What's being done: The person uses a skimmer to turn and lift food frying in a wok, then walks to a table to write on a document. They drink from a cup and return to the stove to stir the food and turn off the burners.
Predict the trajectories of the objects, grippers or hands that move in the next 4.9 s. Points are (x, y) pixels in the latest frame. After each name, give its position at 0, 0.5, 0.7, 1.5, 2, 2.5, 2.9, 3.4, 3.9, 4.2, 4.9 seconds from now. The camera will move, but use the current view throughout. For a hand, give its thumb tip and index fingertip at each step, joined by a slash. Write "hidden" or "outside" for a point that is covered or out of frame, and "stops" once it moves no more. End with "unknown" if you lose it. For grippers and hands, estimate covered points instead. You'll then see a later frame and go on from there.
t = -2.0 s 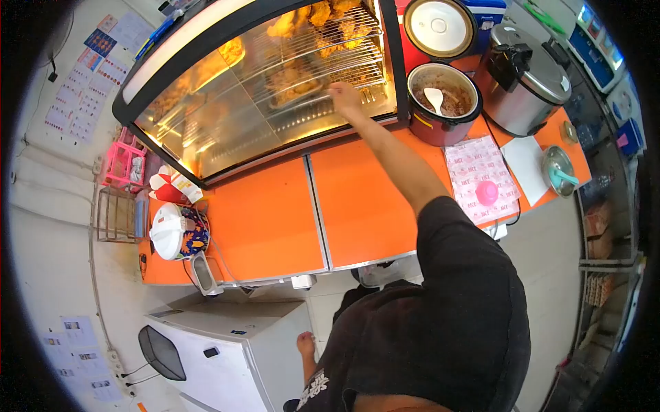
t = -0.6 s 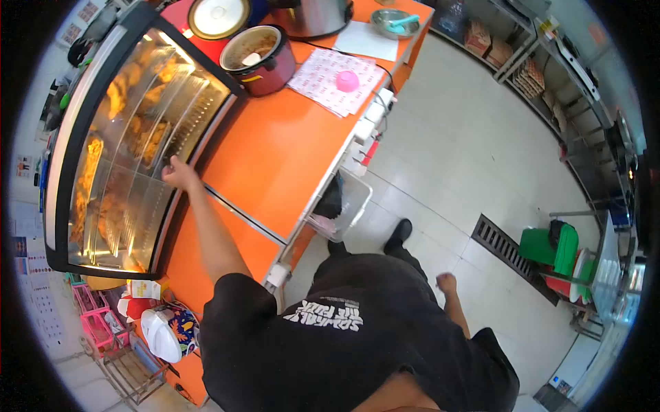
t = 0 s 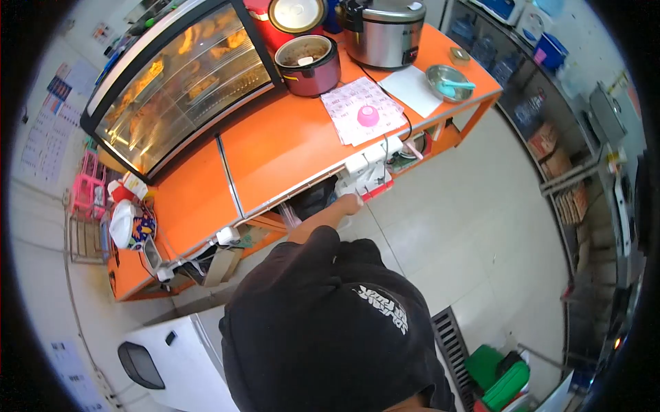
left hand: (362, 210)/(356, 208) (410, 208)/(402, 209) (475, 191)/(469, 187) (564, 238)/(563, 236) (584, 283)/(583, 278) (597, 338)/(598, 335) unknown
right hand: (427, 336)/(427, 340) (490, 301)/(490, 303) (502, 309)/(499, 312) (560, 329)/(555, 333) (562, 354)/(558, 356) (556, 351)/(556, 350) (560, 386)/(559, 384) (568, 390)/(567, 390) unknown

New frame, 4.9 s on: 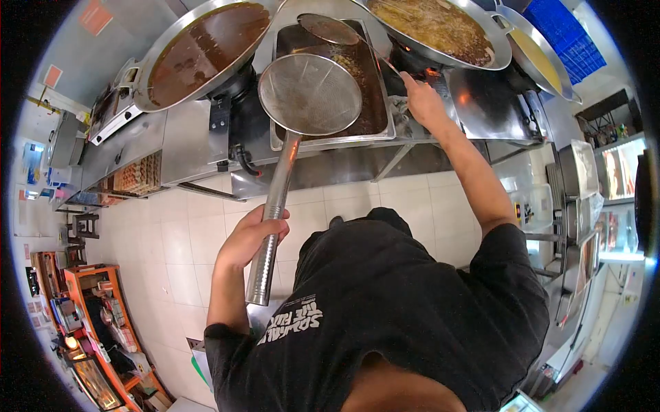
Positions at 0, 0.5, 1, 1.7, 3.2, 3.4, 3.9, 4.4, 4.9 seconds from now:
large mesh strainer with thick steel handle: (301, 117) (303, 120) (314, 100) (337, 78) (343, 77) stops
small mesh skimmer with wire handle: (342, 35) (341, 42) (340, 92) (491, 4) (486, 32) (488, 32) (486, 26) (490, 25) (496, 11)
left hand: (282, 223)/(286, 216) (285, 219)/(288, 214) (311, 182)/(311, 179) (340, 146)/(351, 144) (369, 224)/(371, 227) (366, 222)/(368, 224) (366, 215)/(366, 216) (370, 218)/(369, 221) (370, 210)/(370, 212)
right hand: (412, 92)/(406, 77) (411, 99)/(402, 81) (397, 125)/(396, 128) (538, 42)/(538, 39) (530, 58)/(531, 60) (532, 59)/(529, 60) (527, 55)/(526, 51) (536, 68)/(535, 64) (540, 53)/(538, 47)

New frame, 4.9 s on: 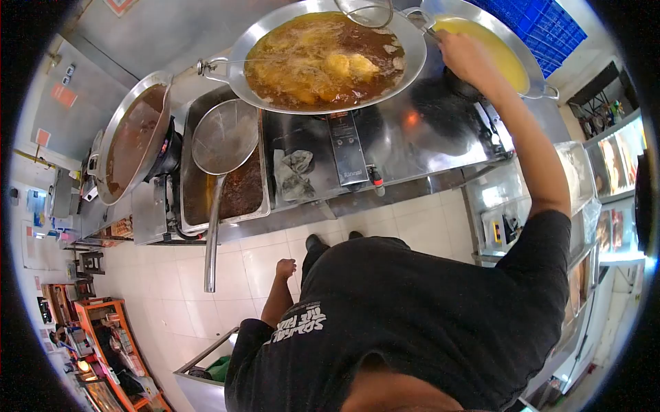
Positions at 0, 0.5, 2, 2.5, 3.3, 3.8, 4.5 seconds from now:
small mesh skimmer with wire handle: (375, 11) (361, 28) (353, 21) (350, 18) (376, 10) (347, 27) (373, 22)
left hand: (296, 265)/(296, 267) (297, 286)/(298, 291) (295, 285)/(297, 286) (295, 278)/(296, 281) (297, 282)/(296, 281) (302, 293)/(299, 293) (291, 273)/(294, 270)
right hand: (446, 48)/(443, 41) (412, 35)/(412, 36) (406, 42)/(412, 46) (409, 50)/(410, 47) (422, 37)/(423, 34) (378, 44)/(386, 47) (416, 46)/(423, 51)

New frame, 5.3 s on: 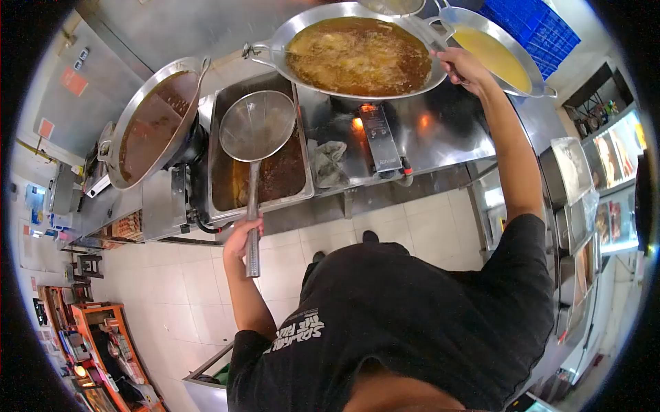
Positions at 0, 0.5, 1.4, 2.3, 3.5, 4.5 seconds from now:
large mesh strainer with thick steel handle: (256, 145) (228, 164) (225, 194) (251, 156) (257, 146) (257, 146)
small mesh skimmer with wire handle: (402, 8) (310, 46) (245, 121) (238, 146) hidden (358, 62)
left hand: (257, 218)/(262, 215) (224, 256)/(226, 247) (221, 283)/(225, 275) (253, 230)/(254, 226) (290, 268)/(290, 271) (291, 267)/(292, 270)
right hand: (443, 54)/(447, 60) (367, 93)/(373, 103) (312, 161)/(304, 145) (316, 182)/(318, 186) (470, 59)/(478, 57) (407, 77)/(413, 81)

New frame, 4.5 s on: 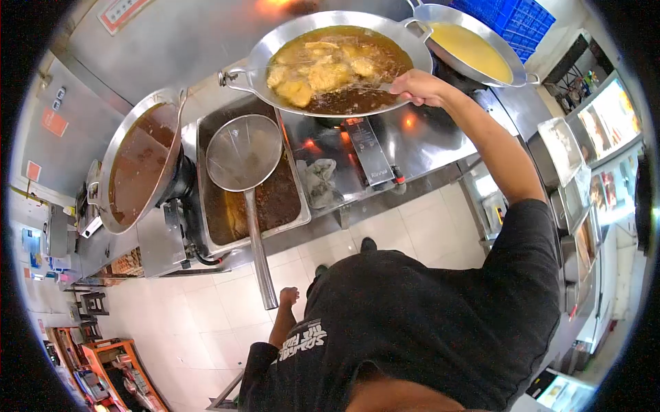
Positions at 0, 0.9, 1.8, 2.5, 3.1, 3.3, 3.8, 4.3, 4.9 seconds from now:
large mesh strainer with thick steel handle: (246, 173) (246, 173) (246, 173) (246, 173) (246, 173) (242, 177) (224, 218) (223, 233) (224, 222)
small mesh skimmer with wire handle: (340, 80) (384, 70) (392, 81) (416, 55) (368, 54) (352, 79) (225, 105) (232, 155) (242, 150)
left hand: (297, 289)/(297, 291) (296, 291)/(295, 292) (293, 289)/(293, 294) (292, 283)/(293, 287) (248, 253)/(263, 253) (260, 260)/(262, 257) (227, 326)/(230, 318) (231, 340)/(233, 328) (234, 319)/(237, 310)
right hand: (393, 90)/(400, 94) (440, 104)/(440, 102) (452, 118)/(454, 122) (467, 98)/(471, 105) (424, 95)/(427, 103) (404, 113)/(406, 120) (304, 161)/(305, 147) (303, 185)/(295, 169) (304, 184)/(296, 170)

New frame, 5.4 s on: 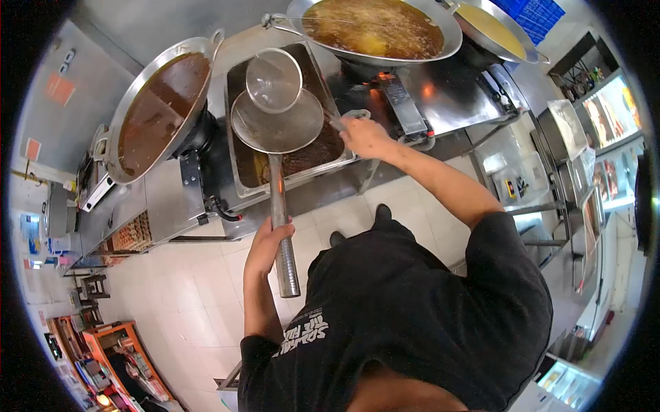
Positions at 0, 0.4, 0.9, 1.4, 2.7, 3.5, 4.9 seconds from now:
large mesh strainer with thick steel handle: (275, 138) (281, 121) stops
small mesh skimmer with wire handle: (287, 89) (284, 93) outside (420, 2) (413, 0) outside (424, 0)
left hand: (290, 227)/(290, 221) (297, 199)/(298, 193) (293, 196)/(302, 196) (370, 273)/(364, 271) (356, 250)/(359, 254) (355, 250)/(359, 253) (360, 250)/(360, 252)
right hand: (345, 130)/(344, 121) (385, 126)/(377, 128) (462, 9)/(461, 2) (462, 10)/(458, 10) (450, 16)/(447, 17) (451, 23)/(449, 21) (464, 27)/(462, 24)

